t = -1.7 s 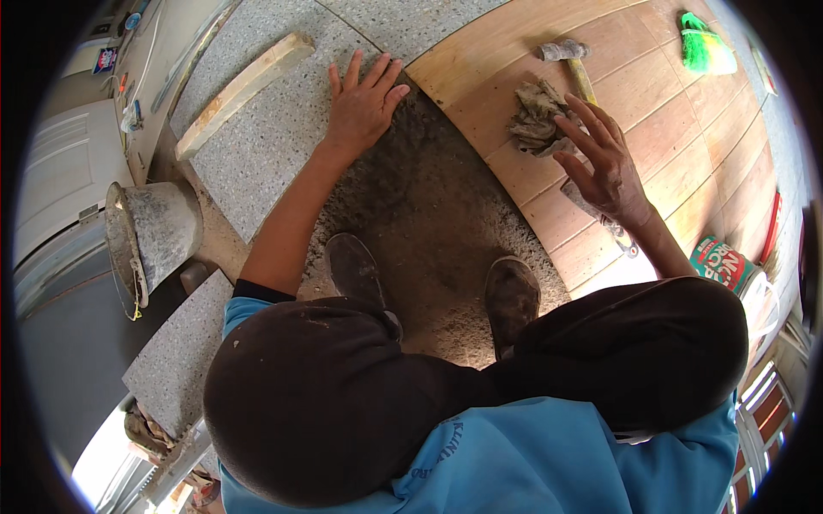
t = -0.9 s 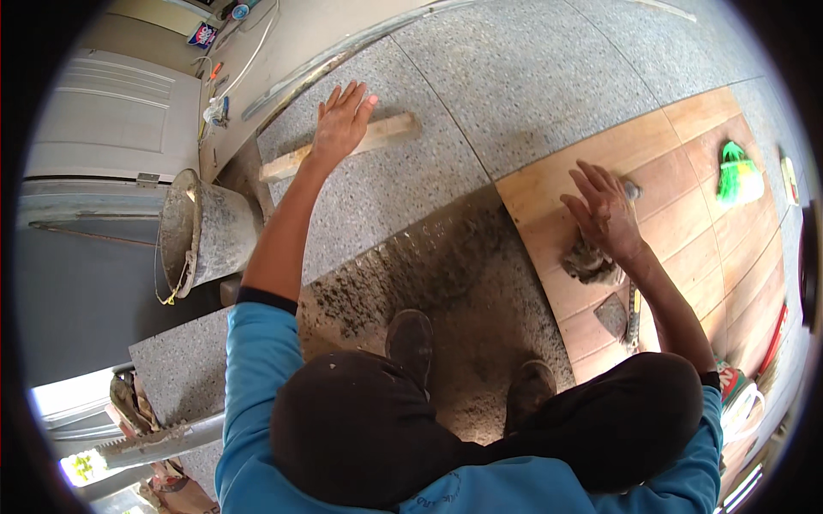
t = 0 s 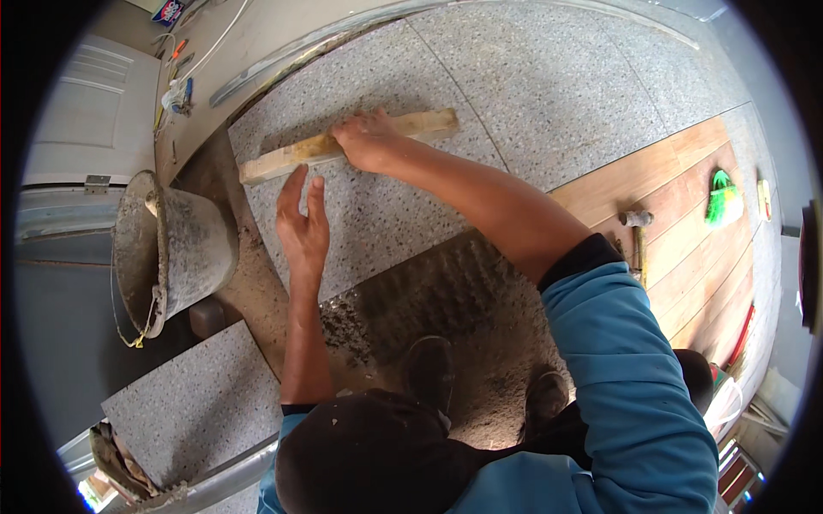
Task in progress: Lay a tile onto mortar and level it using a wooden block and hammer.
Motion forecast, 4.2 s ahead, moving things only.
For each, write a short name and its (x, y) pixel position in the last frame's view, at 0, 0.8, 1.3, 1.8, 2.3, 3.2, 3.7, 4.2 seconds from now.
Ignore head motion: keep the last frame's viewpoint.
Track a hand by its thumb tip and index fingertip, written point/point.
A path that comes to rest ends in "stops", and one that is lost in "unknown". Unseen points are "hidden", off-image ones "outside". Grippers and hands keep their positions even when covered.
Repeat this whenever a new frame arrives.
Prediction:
long wooden block: (347, 140) (592, 69) (440, 27) (382, 44) (387, 38) (599, 121) (600, 170) (605, 216)
left hand: (315, 179)/(302, 168) (276, 216)/(262, 214) (258, 237)/(244, 238) (263, 229)/(248, 230) (341, 82)/(323, 53) (592, 109)/(582, 92) (549, 134)/(538, 119) (376, 167)/(358, 159)
right hand: (356, 140)/(347, 124) (605, 79)/(602, 59) (459, 31)/(447, 11) (404, 30)/(391, 18) (576, 191)/(569, 167) (643, 301)/(657, 273) (651, 309)/(667, 277) (650, 252)/(652, 245)

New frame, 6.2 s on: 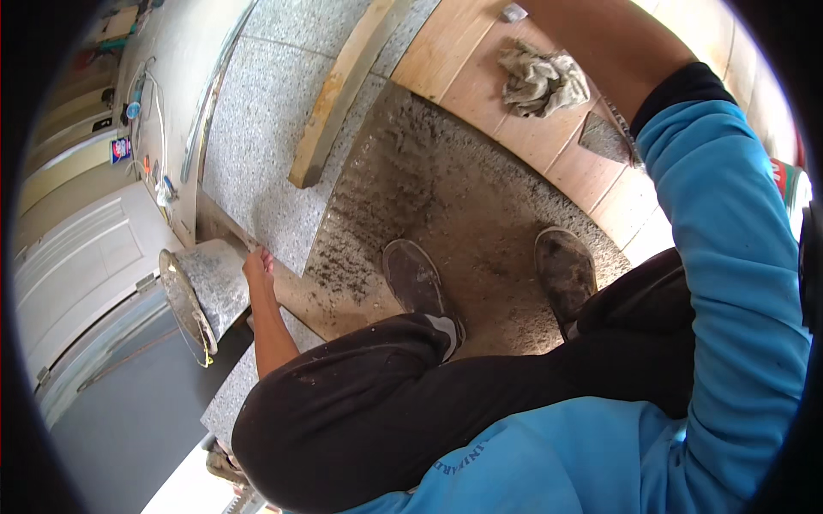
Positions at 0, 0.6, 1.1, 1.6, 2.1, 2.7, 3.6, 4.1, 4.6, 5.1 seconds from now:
long wooden block: (350, 71) (327, 129) (315, 171) (306, 187) (316, 158) (334, 117) (336, 114) (352, 103) (331, 124) (311, 57)
left hand: (260, 241)/(262, 242) (263, 251)/(266, 250) (263, 247)/(267, 247) (261, 246)/(266, 246) (259, 251)/(264, 250) (260, 247)/(265, 248) (258, 249)/(263, 251) (260, 235)/(258, 240) (247, 228)/(247, 240) (259, 234)/(259, 237)
right hand: outside outside (367, 27)/(378, 21) (341, 73)/(346, 66) (343, 127)/(325, 128) (354, 65)/(341, 66) (373, 43)/(369, 33) (382, 46)/(356, 37) (356, 69)/(334, 69) (356, 12)/(332, 10)

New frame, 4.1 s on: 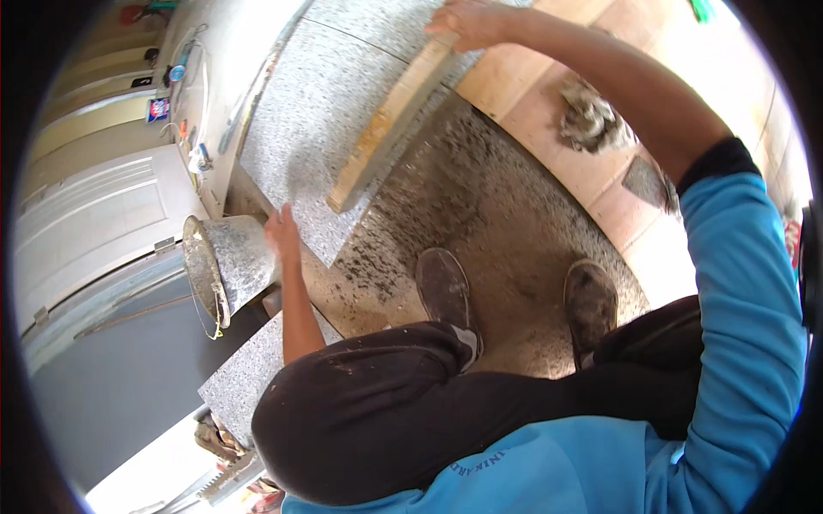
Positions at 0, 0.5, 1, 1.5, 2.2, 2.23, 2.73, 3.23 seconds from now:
long wooden block: (405, 100) (382, 117) (370, 46) (310, 26) (278, 63) stops
left hand: (285, 217)/(281, 223) (271, 208)/(269, 220) (283, 217)/(282, 219) (281, 222)/(280, 223) (280, 219)/(275, 222) (280, 220)/(273, 224) (276, 190)/(268, 182) (273, 178)/(262, 181)
right hand: (443, 48)/(417, 34) (415, 67)/(391, 62) (420, 9)/(396, 2) outside (334, 6)/(309, 2) (343, 7)/(317, 3) outside (646, 143)/(650, 123)

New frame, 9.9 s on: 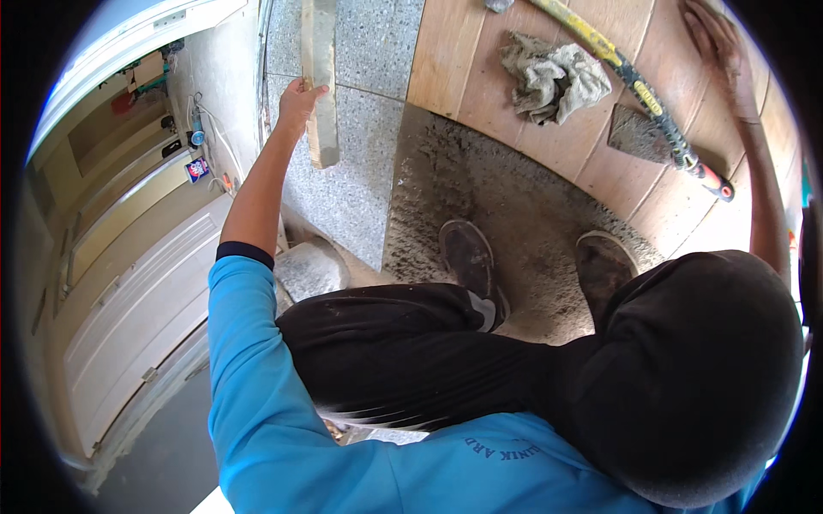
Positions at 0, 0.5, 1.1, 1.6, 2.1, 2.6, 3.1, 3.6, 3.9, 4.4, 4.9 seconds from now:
long wooden block: (318, 71) (318, 128) (318, 128) (318, 128) (318, 128) (318, 128) (318, 128) (318, 128) (326, 76) outside outside
left hand: (327, 84)/(317, 80) (342, 136)/(336, 120) (427, 127)/(406, 100) (395, 134)/(369, 116) (356, 243)/(345, 248) (361, 252)/(363, 255) (364, 253)/(368, 255) (367, 253)/(368, 255) (379, 231)/(364, 230) (394, 223)/(380, 219) (392, 221)/(375, 216)

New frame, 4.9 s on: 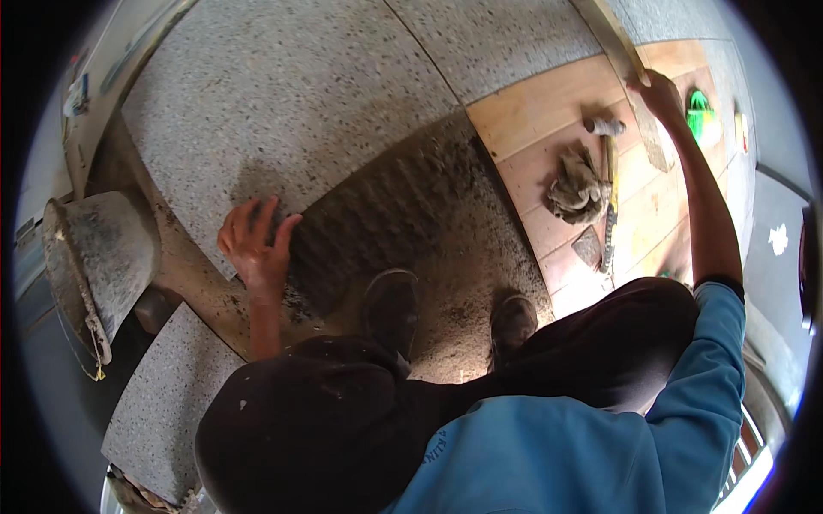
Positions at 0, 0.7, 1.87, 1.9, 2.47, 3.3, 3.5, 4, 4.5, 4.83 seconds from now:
long wooden block: (635, 77) (649, 109) (642, 97) stops
left hand: (291, 219)/(272, 202) (293, 221)/(275, 203) (176, 212)/(174, 210) (176, 212)/(174, 210) (180, 249)/(165, 235) outside outside outside outside outside
right hand: (629, 82)/(637, 70) (642, 108)/(656, 93) (539, 84)/(547, 70) (535, 85)/(543, 71) (598, 183)/(600, 174) (646, 453)/(645, 449) (679, 432)/(675, 428) (638, 513)/(640, 502) outside outside

